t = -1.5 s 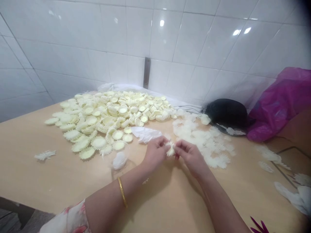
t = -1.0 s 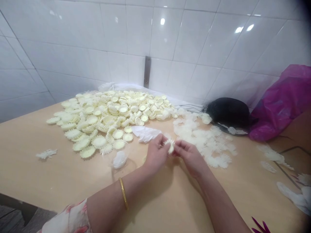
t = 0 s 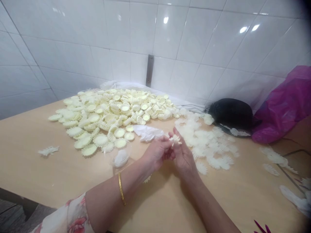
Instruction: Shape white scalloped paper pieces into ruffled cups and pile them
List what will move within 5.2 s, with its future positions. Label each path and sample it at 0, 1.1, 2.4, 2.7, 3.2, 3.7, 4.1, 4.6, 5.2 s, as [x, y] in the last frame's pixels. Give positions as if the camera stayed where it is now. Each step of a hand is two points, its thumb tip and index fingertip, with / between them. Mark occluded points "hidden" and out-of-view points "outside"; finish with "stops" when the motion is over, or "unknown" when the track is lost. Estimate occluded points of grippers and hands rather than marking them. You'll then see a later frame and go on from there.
pale scalloped paper piece: [175, 140] [179, 137] hidden [175, 143] [175, 140] [179, 139] [182, 139] [184, 140] hidden
left hand: [179, 143]/[171, 144] [182, 143]/[183, 142] [181, 148]/[180, 145] [177, 140]/[173, 140] [174, 141]/[173, 142] [170, 132]/[170, 127] [173, 137]/[176, 137] [181, 150]/[189, 145] [218, 203]/[220, 192]
right hand: [176, 142]/[174, 129] [176, 146]/[184, 126] [179, 148]/[176, 129] [179, 146]/[175, 130] [171, 146]/[166, 133] [174, 143]/[174, 139] [186, 138]/[181, 149] [181, 140]/[178, 144] [143, 158]/[142, 146]

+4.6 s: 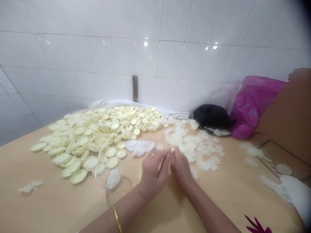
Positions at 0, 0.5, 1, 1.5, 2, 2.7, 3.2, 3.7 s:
pale scalloped paper piece: [173, 150] hidden hidden hidden [167, 150] [167, 157] [170, 155] [171, 155]
left hand: [170, 160]/[176, 154] [204, 205]/[206, 194] [194, 188]/[188, 164] [183, 176]/[178, 156] [164, 148]/[164, 151] [165, 159]/[166, 154] [170, 159]/[170, 164] [170, 165]/[171, 171]
right hand: [171, 149]/[169, 154] [136, 174]/[135, 162] [153, 134]/[151, 136] [149, 125]/[148, 122] [170, 150]/[170, 151] [173, 158]/[171, 158] [172, 157]/[175, 161] [171, 155]/[171, 157]

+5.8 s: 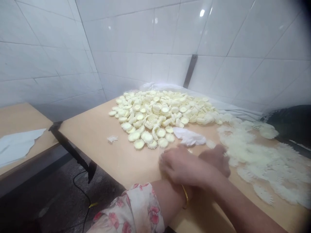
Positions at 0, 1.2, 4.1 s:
pale scalloped paper piece: hidden [217, 142] [214, 148]
left hand: [230, 159]/[231, 156] [224, 152]/[220, 150] unknown
right hand: [167, 166]/[169, 174] [222, 144]/[220, 156] [221, 156]/[208, 149]

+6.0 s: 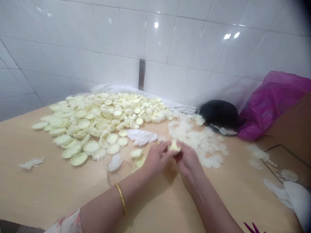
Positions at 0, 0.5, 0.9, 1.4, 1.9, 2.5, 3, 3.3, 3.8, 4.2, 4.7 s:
pale scalloped paper piece: [174, 146] [169, 147] [165, 143] [171, 140] [173, 146] [176, 152] [169, 150] [167, 151] [165, 151] [166, 149] [167, 146]
left hand: [175, 150]/[178, 148] [170, 151]/[167, 145] [168, 147]/[164, 142] [171, 144]/[171, 142] [174, 153]/[176, 156] [176, 151]/[177, 150] [169, 148]/[169, 149] [169, 151]/[168, 147] [166, 152]/[164, 152] [165, 150]/[162, 151] [165, 148]/[162, 149]
right hand: [175, 140]/[176, 145] [174, 142]/[173, 141] [168, 144]/[160, 138] [174, 140]/[167, 138] [176, 139]/[174, 149] [183, 137]/[169, 139] [170, 147]/[165, 145] [168, 147]/[166, 143] [169, 151]/[166, 152] [167, 150]/[168, 151] [171, 145]/[170, 145]

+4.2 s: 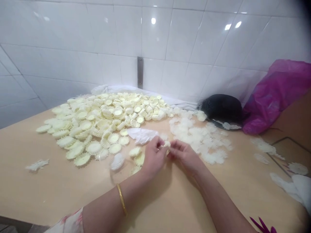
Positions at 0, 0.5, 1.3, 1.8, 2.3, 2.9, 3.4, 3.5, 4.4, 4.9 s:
left hand: [167, 147]/[164, 149] [167, 145]/[163, 146] [169, 146]/[167, 149] [170, 146]/[168, 148] [169, 142]/[166, 140] [170, 143]/[167, 143] [172, 141]/[170, 151] [173, 141]/[169, 152] [168, 141]/[165, 141] [172, 146]/[167, 147]
right hand: [168, 147]/[170, 148] [172, 142]/[171, 142] [170, 146]/[168, 149] [172, 146]/[171, 148] [174, 143]/[175, 145] [175, 140]/[174, 143] [174, 139]/[174, 150] [173, 140]/[173, 152] [177, 142]/[175, 140] [171, 143]/[169, 140]

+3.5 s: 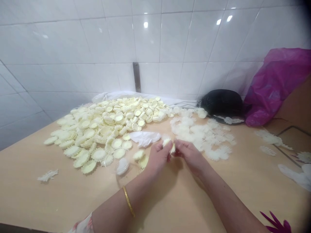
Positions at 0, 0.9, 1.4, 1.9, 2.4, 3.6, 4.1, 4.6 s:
pale scalloped paper piece: [170, 145] [166, 146] [164, 146] [164, 147] [167, 148] [169, 153] [169, 152] [166, 148]
left hand: [173, 142]/[171, 153] [169, 142]/[166, 142] [173, 146]/[169, 148] [174, 151]/[169, 148] [169, 147]/[168, 145] [171, 150]/[171, 150] [171, 149]/[170, 149] unknown
right hand: [173, 140]/[174, 152] [178, 142]/[176, 141] [172, 143]/[170, 140] [171, 147]/[171, 146] [173, 147]/[171, 140] [173, 153]/[168, 154] [173, 154]/[166, 157] [173, 151]/[168, 149]

